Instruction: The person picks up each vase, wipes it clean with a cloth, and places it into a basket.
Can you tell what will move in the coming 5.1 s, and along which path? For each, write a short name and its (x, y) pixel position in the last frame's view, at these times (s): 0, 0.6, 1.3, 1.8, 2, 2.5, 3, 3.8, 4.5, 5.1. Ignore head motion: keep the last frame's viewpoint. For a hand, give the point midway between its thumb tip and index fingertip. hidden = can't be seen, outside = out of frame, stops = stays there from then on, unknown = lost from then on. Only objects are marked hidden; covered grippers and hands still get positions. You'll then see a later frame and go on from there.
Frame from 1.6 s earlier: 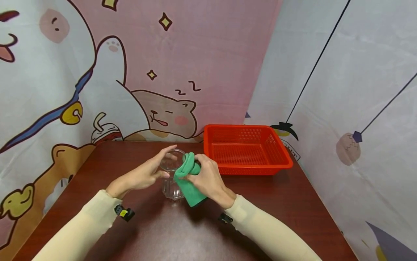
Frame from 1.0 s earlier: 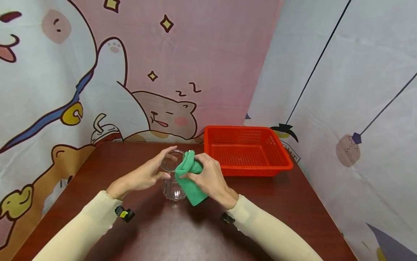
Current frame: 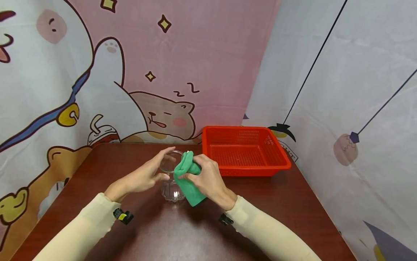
green cloth: (188, 179) (189, 180) (188, 181) (188, 183) (188, 186) (190, 190) (192, 194) (194, 199) stops
right hand: (187, 169) (187, 171) (186, 173) (186, 177) (185, 180) (188, 186) (190, 192) (193, 199) stops

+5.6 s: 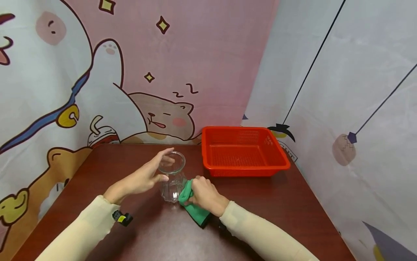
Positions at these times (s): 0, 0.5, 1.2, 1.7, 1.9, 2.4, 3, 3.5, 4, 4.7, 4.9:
green cloth: (193, 203) (193, 201) (190, 194) (186, 188) (186, 186) (185, 184) (186, 180) (186, 181) (186, 182) (187, 188) (189, 192)
right hand: (192, 201) (192, 200) (188, 190) (184, 180) (183, 179) (183, 174) (184, 171) (184, 173) (183, 175) (185, 186) (187, 191)

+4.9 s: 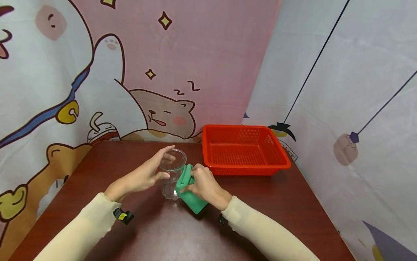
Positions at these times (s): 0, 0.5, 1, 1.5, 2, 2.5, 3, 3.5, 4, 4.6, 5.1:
green cloth: (190, 190) (192, 195) (194, 198) (194, 197) (194, 197) (192, 193) (190, 185) (189, 179) (190, 175) (189, 176) (187, 179)
right hand: (187, 189) (191, 195) (193, 198) (193, 196) (192, 194) (189, 188) (186, 177) (186, 169) (188, 164) (187, 167) (185, 170)

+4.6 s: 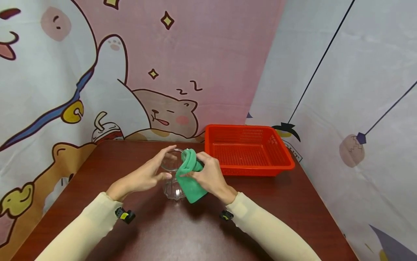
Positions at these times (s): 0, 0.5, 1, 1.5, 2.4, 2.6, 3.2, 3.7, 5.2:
green cloth: (191, 176) (189, 179) (190, 181) (192, 186) (196, 195) (196, 196) (197, 196) (197, 196) (194, 173)
right hand: (188, 167) (186, 170) (186, 175) (188, 181) (194, 195) (195, 196) (196, 196) (194, 195) (192, 163)

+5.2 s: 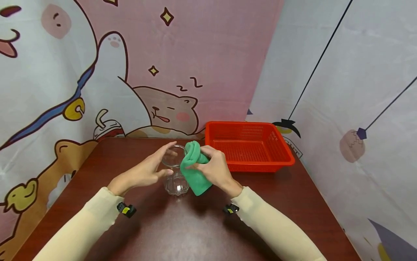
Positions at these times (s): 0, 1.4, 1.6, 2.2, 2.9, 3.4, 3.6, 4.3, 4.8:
green cloth: (195, 169) (231, 187) (245, 189) (265, 193) stops
right hand: (193, 159) (226, 180) (240, 183) (262, 188) (259, 190) (266, 172) (270, 163) (278, 150) unknown

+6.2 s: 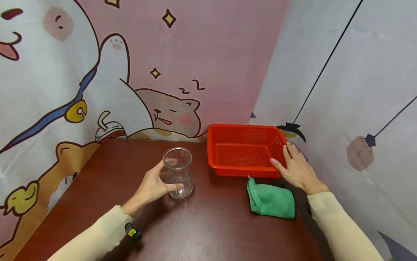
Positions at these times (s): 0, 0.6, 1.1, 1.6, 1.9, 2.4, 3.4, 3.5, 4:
clear glass vase: (179, 174) (181, 169) (186, 150) (204, 137) (214, 132) (225, 128) (241, 137) (241, 138) (242, 144)
left hand: (184, 174) (185, 169) (192, 151) (209, 137) (219, 131) (231, 127) (247, 136) (247, 137) (247, 146)

